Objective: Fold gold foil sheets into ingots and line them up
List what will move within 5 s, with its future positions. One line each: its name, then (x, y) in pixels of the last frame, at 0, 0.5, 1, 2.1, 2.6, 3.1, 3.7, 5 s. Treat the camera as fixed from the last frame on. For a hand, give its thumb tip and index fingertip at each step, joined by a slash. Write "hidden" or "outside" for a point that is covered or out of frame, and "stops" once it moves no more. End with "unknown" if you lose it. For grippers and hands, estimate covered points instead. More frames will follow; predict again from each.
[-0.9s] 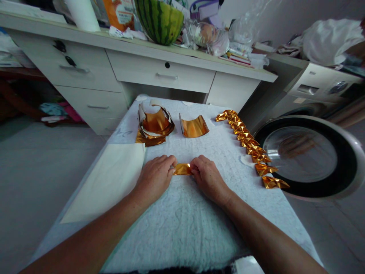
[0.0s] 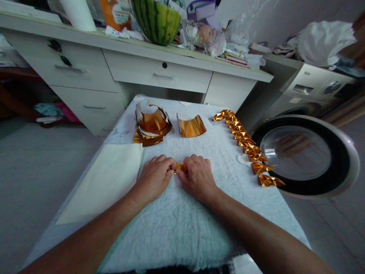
right hand: (178, 170)/(185, 170) (181, 171)/(184, 166) (190, 170)/(189, 159) (188, 170)/(191, 156) (189, 170)/(188, 154) (197, 170)/(189, 151) (189, 172)/(188, 167) (193, 168)/(189, 168)

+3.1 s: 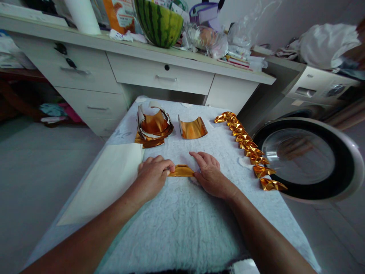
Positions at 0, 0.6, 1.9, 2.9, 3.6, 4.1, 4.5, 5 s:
right hand: (198, 173)/(190, 154) (189, 175)/(188, 169) (194, 171)/(190, 170) (192, 173)/(187, 169) (191, 172)/(189, 173) (190, 173)/(188, 174) (191, 171)/(187, 168) (190, 172)/(187, 174)

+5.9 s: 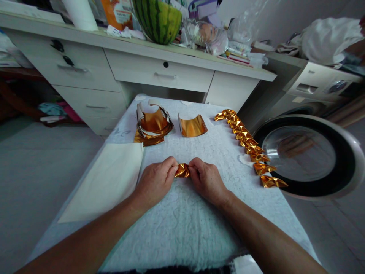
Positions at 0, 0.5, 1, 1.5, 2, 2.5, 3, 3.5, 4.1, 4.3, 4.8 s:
gold foil ingot: (182, 170) (182, 171) (182, 169) (181, 165) (181, 166) (182, 166) (181, 164) (182, 165) (188, 159) (201, 155) (224, 125)
left hand: (175, 167)/(175, 173) (175, 166)/(175, 173) (176, 165)/(177, 168) (172, 163)/(174, 163) (172, 164)/(175, 163) (174, 164)/(178, 162) (173, 163)/(176, 160) (172, 165)/(176, 161) (176, 165)/(176, 153) (175, 168)/(176, 155) (174, 170)/(177, 159)
right hand: (191, 168)/(189, 172) (190, 169)/(188, 172) (190, 169)/(187, 172) (190, 169)/(188, 165) (192, 168)/(191, 170) (193, 168)/(192, 169) (195, 166)/(193, 167) (195, 166)/(192, 167) (203, 159)/(200, 159) (215, 153)/(212, 153) (235, 125)/(232, 127)

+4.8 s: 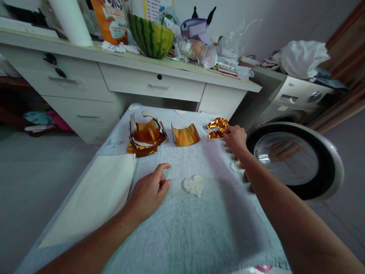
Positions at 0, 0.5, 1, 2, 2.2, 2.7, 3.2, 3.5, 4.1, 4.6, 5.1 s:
gold foil ingot: (216, 135) (214, 129) stops
gold foil sheet with white back: (185, 135) (185, 135) (185, 135) (185, 135) (186, 134) (185, 134) (183, 133) (184, 134) (185, 139) (180, 161) (179, 166)
left hand: (168, 181)/(171, 169) (168, 181)/(171, 172) (168, 182)/(172, 174) (168, 183)/(173, 179) (168, 183)/(172, 180) (168, 184)/(172, 181) (169, 184)/(173, 181) (168, 184)/(173, 181) (168, 184)/(172, 181) (161, 168)/(160, 159) (165, 175)/(165, 177)
right hand: (226, 133)/(224, 135) (226, 127)/(224, 128) (225, 127)/(225, 126) (180, 147)/(178, 142) (178, 145)/(177, 140) (181, 141)/(177, 144) (182, 141)/(179, 143) (180, 142)/(179, 144) (188, 148)/(187, 148) (199, 178)/(188, 171) (195, 157)/(194, 158)

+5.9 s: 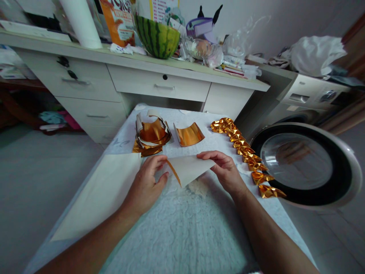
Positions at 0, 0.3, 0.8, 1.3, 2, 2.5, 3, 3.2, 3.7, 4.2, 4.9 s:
gold foil sheet with white back: (189, 168) (186, 169) (183, 175) (183, 179) (182, 179) (183, 179) (185, 178) (185, 178) (187, 177) (186, 175) (183, 179)
left hand: (166, 172)/(168, 158) (166, 179)/(175, 161) (178, 191)/(179, 192) (175, 180)/(174, 182) (173, 182)/(172, 175) (172, 179)/(172, 160) (176, 177)/(176, 170) (177, 178)/(177, 171) (175, 179)/(173, 171) (174, 176)/(170, 177) (170, 173)/(169, 175)
right hand: (208, 162)/(204, 159) (206, 172)/(199, 167) (199, 177)/(195, 179) (192, 174)/(195, 179) (191, 176)/(191, 164) (191, 176)/(191, 166) (193, 173)/(192, 173) (192, 172)/(191, 173) (193, 168)/(194, 173) (194, 169)/(198, 155) (193, 172)/(198, 173)

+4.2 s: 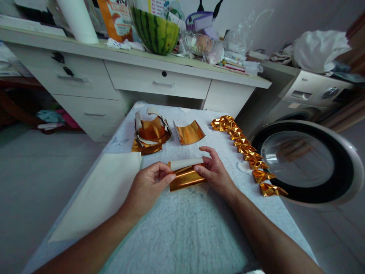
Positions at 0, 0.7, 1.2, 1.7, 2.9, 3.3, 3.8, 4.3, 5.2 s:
gold foil sheet with white back: (186, 174) (184, 178) (184, 178) (184, 178) (184, 178) (184, 178) (184, 178) (184, 181) (185, 181)
left hand: (175, 174)/(171, 176) (171, 172)/(169, 173) (170, 171)/(167, 175) (172, 171)/(166, 161) (172, 171)/(166, 163) (172, 170)/(166, 163) (171, 170)/(167, 164) (171, 175)/(172, 175) (171, 177)/(177, 180)
right hand: (195, 168)/(199, 153) (194, 171)/(199, 172) (194, 170)/(199, 171) (194, 169)/(200, 170) (194, 169)/(200, 170) (193, 169)/(200, 170) (193, 170)/(200, 170) (193, 170)/(194, 160) (198, 171)/(192, 174)

